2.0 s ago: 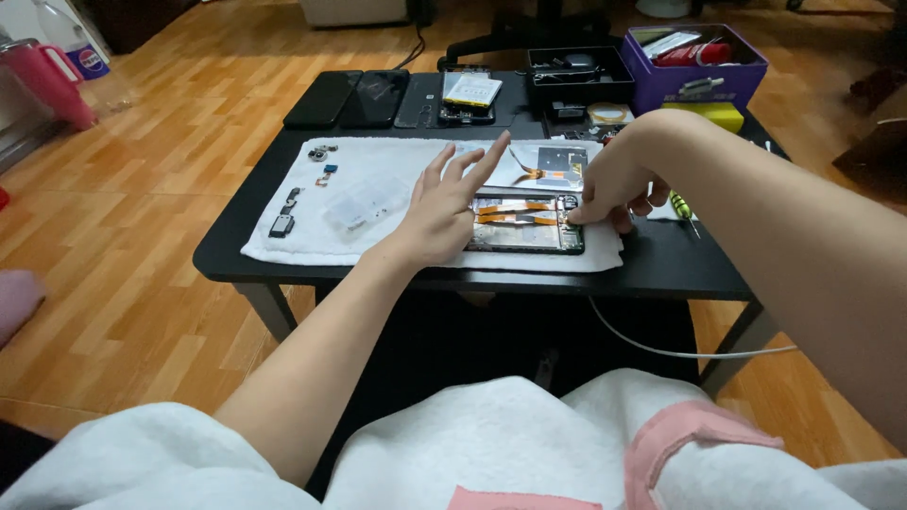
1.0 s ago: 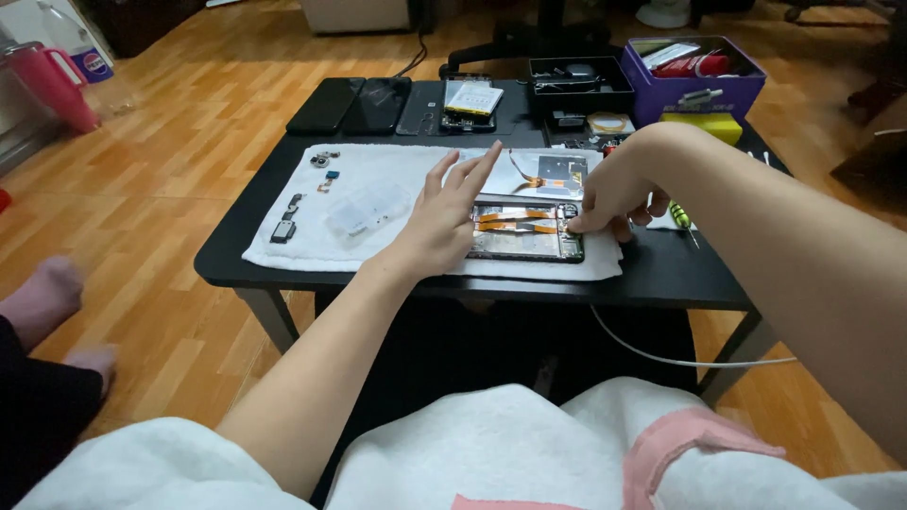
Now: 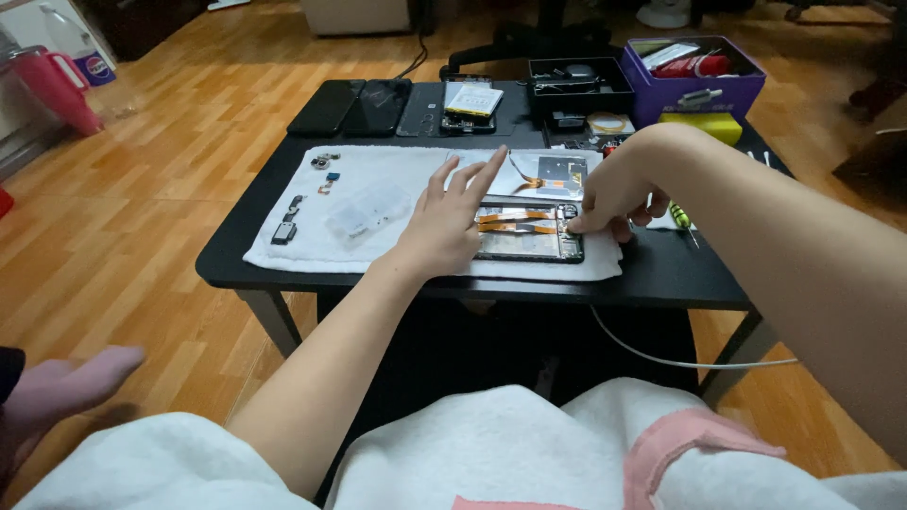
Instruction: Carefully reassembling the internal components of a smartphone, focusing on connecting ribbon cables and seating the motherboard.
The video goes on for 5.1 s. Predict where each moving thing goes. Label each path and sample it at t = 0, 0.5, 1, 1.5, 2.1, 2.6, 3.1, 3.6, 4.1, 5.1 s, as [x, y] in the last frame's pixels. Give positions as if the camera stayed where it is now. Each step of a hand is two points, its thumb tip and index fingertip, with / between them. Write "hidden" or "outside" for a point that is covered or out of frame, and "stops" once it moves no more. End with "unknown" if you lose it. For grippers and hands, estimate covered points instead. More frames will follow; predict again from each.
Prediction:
left hand: [459, 226]/[503, 152] [457, 226]/[502, 154] [459, 224]/[503, 154] [455, 216]/[483, 147] [449, 222]/[503, 153] [455, 226]/[499, 159] [451, 224]/[506, 163] [450, 223]/[497, 159] [448, 217]/[484, 149] [457, 222]/[494, 141]

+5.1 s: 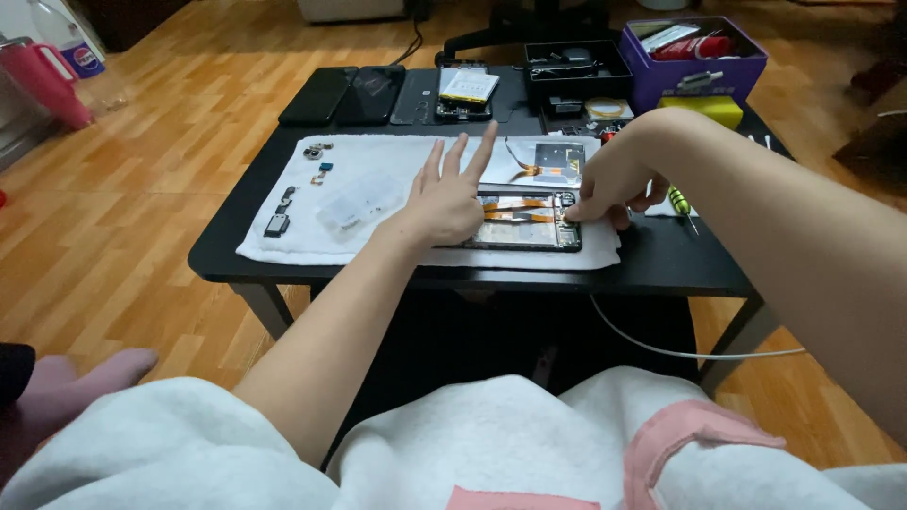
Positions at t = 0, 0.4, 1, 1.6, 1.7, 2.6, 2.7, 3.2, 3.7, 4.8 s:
open smartphone chassis with orange ribbon cables: [505, 220] [505, 220] [505, 220] [505, 220] [505, 220] [505, 220] [505, 220] [505, 220] [504, 220] [522, 169]
left hand: [455, 211]/[492, 127] [455, 208]/[490, 126] [449, 208]/[486, 131] [458, 213]/[487, 138] [456, 215]/[486, 137] [453, 210]/[480, 130] [451, 210]/[483, 131] [468, 241]/[473, 131] [470, 258]/[472, 137] [481, 221]/[476, 88]
right hand: [574, 219]/[598, 227] [573, 218]/[595, 227] [577, 221]/[597, 228] [566, 221]/[611, 235] [568, 220]/[610, 235] [568, 219]/[574, 195] [568, 218]/[575, 198] [576, 207]/[573, 196] [562, 267]/[569, 195] [605, 165]/[603, 134]

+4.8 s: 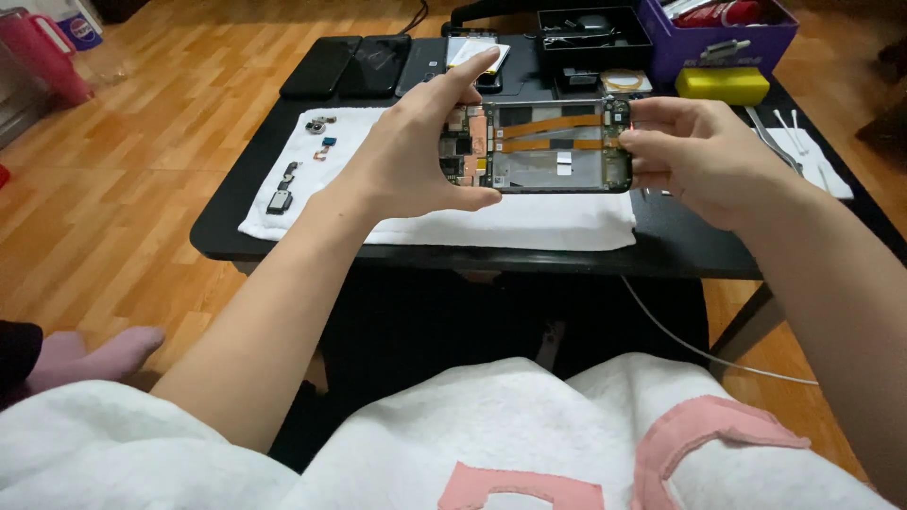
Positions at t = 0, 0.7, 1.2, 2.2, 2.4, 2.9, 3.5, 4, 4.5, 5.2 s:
open smartphone chassis with orange ribbon cables: [536, 144] [480, 98] [504, 108] [520, 138] [523, 139] [523, 138] [527, 113] [532, 114] [581, 69] [544, 111]
left hand: [491, 199]/[489, 54] [373, 91]/[347, 46] [421, 114]/[416, 79] [431, 151]/[449, 90] [440, 134]/[446, 98] [432, 135]/[436, 124] [436, 119]/[432, 101] [438, 129]/[446, 101] [508, 214]/[487, 139] [469, 99]/[456, 108]
right hand: [624, 140]/[622, 107] [555, 92]/[561, 79] [572, 98]/[573, 92] [596, 134]/[601, 121] [595, 131]/[600, 130] [596, 139]/[605, 138] [613, 96]/[614, 61] [610, 97]/[611, 63] [667, 84]/[680, 58] [632, 102]/[630, 74]

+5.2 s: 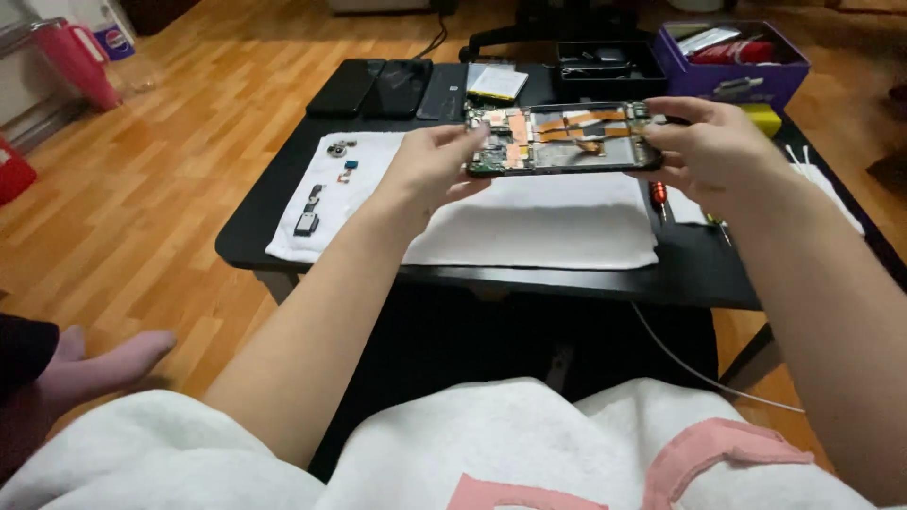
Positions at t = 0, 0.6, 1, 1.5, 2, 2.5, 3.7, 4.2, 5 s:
open smartphone chassis with orange ribbon cables: [561, 139] [549, 172] [545, 180] [546, 182] [547, 183] stops
left hand: [491, 126]/[476, 132] [486, 183]/[464, 162] [484, 192]/[461, 189] [476, 210]/[516, 171] [476, 202]/[517, 177] [477, 205]/[517, 179] [476, 208]/[514, 181] stops
right hand: [646, 133]/[645, 106] [626, 167]/[630, 141] [620, 172]/[625, 151] [578, 183]/[554, 159] [535, 207]/[524, 198] [534, 203]/[526, 202] [530, 211]/[530, 202] [518, 214]/[525, 198] [519, 209]/[524, 195]

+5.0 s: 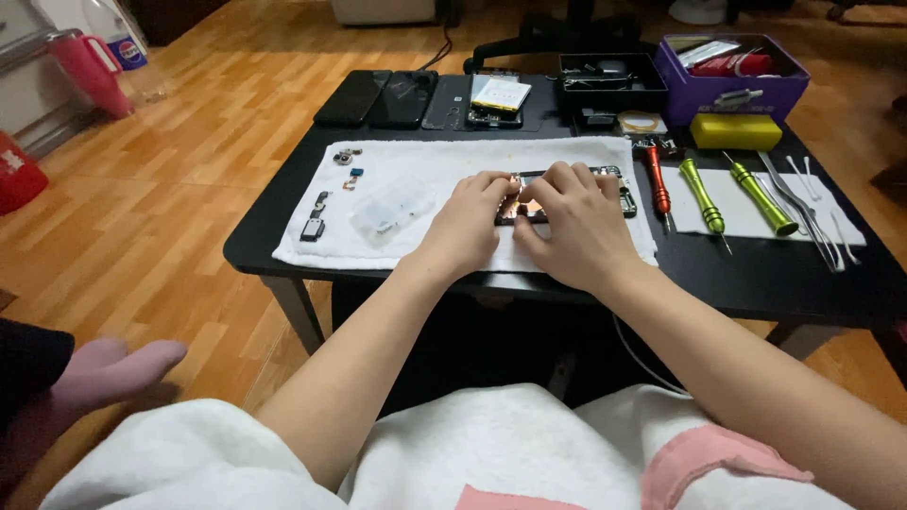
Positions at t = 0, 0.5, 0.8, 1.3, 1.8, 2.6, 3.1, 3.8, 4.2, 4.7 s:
left hand: [480, 223]/[513, 196] [480, 226]/[512, 199] [478, 224]/[509, 201] [479, 223]/[508, 205] [480, 226]/[509, 200] [503, 204]/[511, 201] [507, 203]/[513, 195] [505, 199]/[515, 187] [501, 188]/[517, 184] [520, 202]/[519, 173]
right hand: [522, 222]/[527, 208] [514, 223]/[529, 211] [514, 223]/[528, 215] [515, 222]/[529, 212] [521, 220]/[530, 208] [523, 232]/[532, 223] [605, 176]/[609, 163] [625, 157]/[643, 159] [633, 173]/[630, 155] [605, 183]/[612, 172]

